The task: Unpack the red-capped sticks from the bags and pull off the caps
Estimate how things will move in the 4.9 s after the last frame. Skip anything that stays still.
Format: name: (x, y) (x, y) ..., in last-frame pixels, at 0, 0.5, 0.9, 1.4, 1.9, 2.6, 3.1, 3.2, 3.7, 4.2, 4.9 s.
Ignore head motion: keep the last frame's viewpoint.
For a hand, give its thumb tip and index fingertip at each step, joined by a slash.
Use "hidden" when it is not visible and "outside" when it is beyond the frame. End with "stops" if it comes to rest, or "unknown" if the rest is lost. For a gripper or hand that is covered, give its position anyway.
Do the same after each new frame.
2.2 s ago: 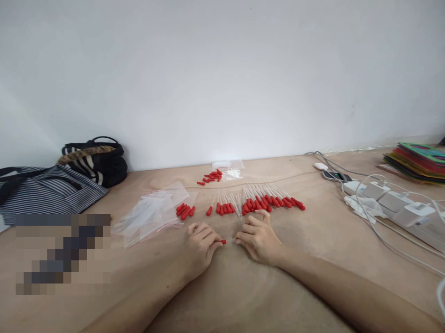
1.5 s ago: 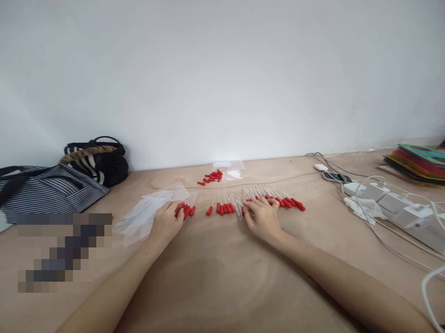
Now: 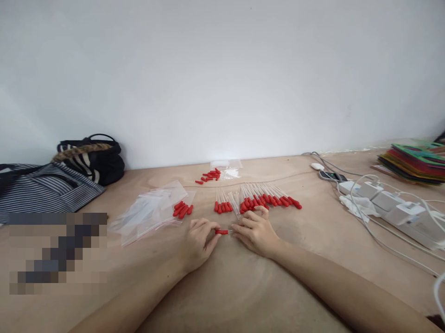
red rubber cap: (222, 232) (223, 237) (223, 237) (186, 206) hidden hidden hidden hidden hidden hidden hidden
clear glass stick: (234, 231) (234, 237) (236, 237) (237, 223) (235, 199) hidden hidden hidden hidden hidden hidden
red rubber cap: (216, 207) (216, 207) (216, 207) (216, 207) (216, 207) (207, 211) (205, 212) (201, 212) (220, 233) (224, 238) (174, 205)
clear glass stick: (216, 195) (216, 195) (216, 195) (216, 195) (216, 195) (208, 199) (210, 200) (208, 201) (233, 234) (235, 238) (238, 203)
left hand: (218, 234)/(220, 232) (224, 236)/(223, 241) (222, 235)/(223, 242) (191, 205)/(189, 202) (204, 208)/(202, 208) (210, 213)/(210, 213) (207, 212)/(209, 212) (201, 212)/(205, 213) (215, 234)/(218, 236) (223, 236)/(224, 241) (177, 205)/(178, 199)
right hand: (234, 232)/(232, 229) (233, 237)/(236, 238) (233, 238)/(236, 240) (240, 226)/(237, 227) (237, 198)/(235, 198) (239, 196)/(238, 200) (245, 217)/(244, 219) (244, 217)/(242, 220) (231, 238)/(227, 233) (231, 235)/(238, 240) (238, 201)/(236, 202)

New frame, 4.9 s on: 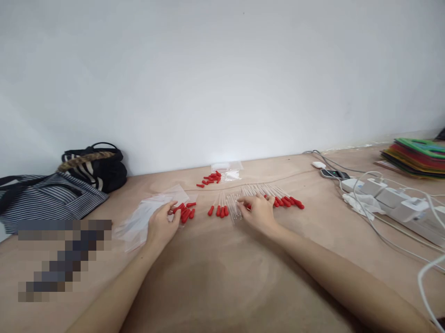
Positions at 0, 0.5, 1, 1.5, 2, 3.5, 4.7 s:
clear glass stick: (240, 205) (231, 201) hidden hidden hidden hidden hidden
red rubber cap: (211, 211) (211, 211) (206, 207) (224, 242) (227, 244) (170, 218) (170, 218)
clear glass stick: (215, 200) (215, 200) (214, 195) (238, 242) (239, 244) (239, 200) hidden
red rubber cap: (218, 211) (218, 211) (218, 211) (218, 211) (218, 211) (212, 210) (223, 243)
clear glass stick: (220, 199) (220, 199) (220, 199) (220, 199) (220, 199) (217, 200) (235, 242)
left hand: (180, 209)/(180, 202) (202, 215)/(200, 212) (205, 209)/(202, 212) (221, 243)/(222, 243) (224, 243)/(225, 248) (214, 207)/(210, 214) (224, 241)/(221, 247)
right hand: (240, 203)/(238, 204) (233, 200)/(232, 200) (245, 212)/(243, 214) (238, 240)/(237, 237) (238, 242)/(242, 245) (239, 196)/(240, 200) (236, 238)/(243, 242)

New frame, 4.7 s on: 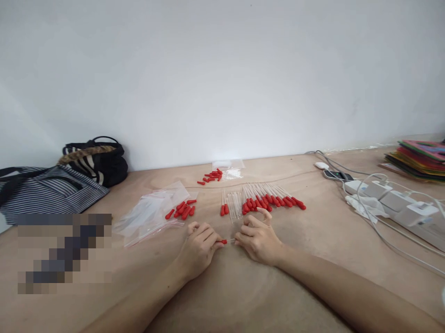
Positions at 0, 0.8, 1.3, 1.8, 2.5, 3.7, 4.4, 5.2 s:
red rubber cap: (223, 241) (179, 217) hidden hidden hidden hidden hidden hidden
clear glass stick: (236, 241) (236, 217) (236, 200) hidden hidden hidden hidden hidden
red rubber cap: (222, 211) (222, 211) (222, 211) (222, 211) (215, 232) (169, 212) hidden hidden
clear glass stick: (222, 198) (222, 198) (222, 198) (222, 198) (229, 228) (243, 212) (235, 202) hidden
red rubber cap: (227, 209) (227, 209) (227, 209) (227, 209) (227, 209) (227, 209) (215, 214) (211, 242)
clear glass stick: (225, 197) (225, 197) (225, 197) (225, 197) (225, 197) (225, 197) (221, 200) (228, 234)
left hand: (223, 239)/(221, 245) (182, 218)/(181, 220) (194, 219)/(193, 220) (225, 214)/(224, 208) (208, 234)/(211, 230) (178, 209)/(177, 208) (221, 214)/(223, 211) (212, 240)/(215, 239)
right hand: (236, 237)/(243, 241) (242, 218)/(240, 220) (239, 197)/(237, 198) (250, 193)/(250, 199) (238, 231)/(231, 221) (251, 214)/(247, 215) (237, 203)/(237, 205) (234, 241)/(231, 226)

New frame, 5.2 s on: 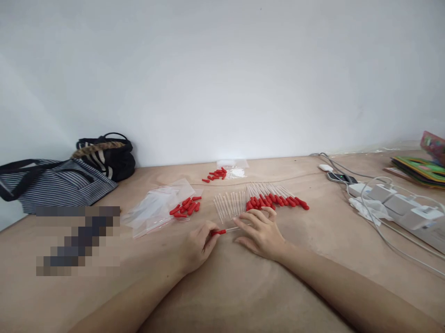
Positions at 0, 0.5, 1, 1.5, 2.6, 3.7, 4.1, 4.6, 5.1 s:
red rubber cap: (220, 232) (224, 229) (226, 227) (226, 226) (172, 204) hidden hidden hidden hidden
clear glass stick: (233, 228) (238, 230) (240, 228) (239, 228) (237, 206) hidden hidden hidden hidden
left hand: (216, 235)/(219, 233) (218, 225)/(211, 222) (223, 216)/(217, 213) (224, 237)/(227, 225) (175, 203)/(173, 200) (242, 222)/(240, 205) (239, 219)/(234, 203) (238, 218)/(233, 201) (231, 223)/(226, 202)
right hand: (237, 237)/(235, 222) (239, 231)/(236, 230) (241, 231)/(237, 229) (240, 229)/(237, 229) (240, 205)/(239, 208) (269, 200)/(265, 202) (266, 201)/(263, 203) (257, 207)/(250, 200) (260, 205)/(259, 202)

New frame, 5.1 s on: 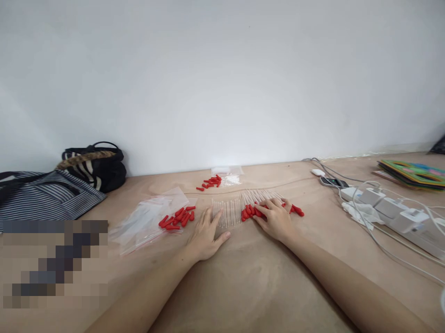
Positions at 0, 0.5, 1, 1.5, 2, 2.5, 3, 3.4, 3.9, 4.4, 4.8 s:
red rubber cap: (260, 214) (264, 214) (241, 244) (235, 242) (211, 236) (217, 240) (208, 234) (188, 219) (162, 220) hidden hidden
clear glass stick: hidden (253, 206) (224, 245) (222, 240) (228, 237) (232, 239) (242, 229) (239, 213) (230, 207) hidden hidden
left hand: (227, 233)/(221, 211) (226, 233)/(220, 208) (219, 250)/(225, 236) (219, 239)/(226, 238) (228, 241)/(225, 239) (219, 242)/(224, 239) (210, 235)/(212, 239) (190, 222)/(193, 214) (167, 216)/(163, 211) (214, 235)/(212, 217) (233, 226)/(220, 204)
right hand: (256, 213)/(255, 211) (262, 213)/(256, 211) (238, 246)/(234, 248) (236, 245)/(233, 232) (233, 241)/(227, 237) (240, 237)/(237, 239) (249, 229)/(248, 233) (247, 217)/(243, 219) (230, 207)/(233, 211) (235, 201)/(240, 207) (247, 209)/(255, 211)

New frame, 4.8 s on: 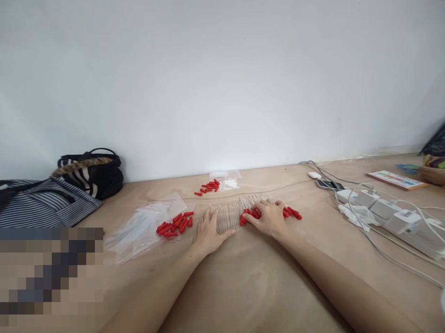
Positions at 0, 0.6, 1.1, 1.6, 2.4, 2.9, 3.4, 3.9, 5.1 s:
red rubber cap: hidden (256, 217) (258, 208) (227, 254) (219, 251) (196, 236) (164, 220) hidden hidden
clear glass stick: hidden (247, 204) (248, 199) (227, 240) (233, 249) (245, 230) (229, 214) hidden hidden
left hand: (232, 231)/(219, 209) (219, 252)/(213, 226) (219, 249)/(220, 228) (225, 252)/(232, 248) (218, 250)/(221, 253) (195, 238)/(198, 236) (168, 217)/(163, 218) (192, 228)/(188, 221) (214, 239)/(211, 228)
right hand: (246, 214)/(254, 215) (252, 217)/(250, 217) (262, 211)/(258, 209) (233, 271)/(235, 251) (240, 246)/(240, 250) (252, 230)/(248, 233) (231, 213)/(230, 216) (227, 217)/(227, 218) (255, 219)/(244, 215)

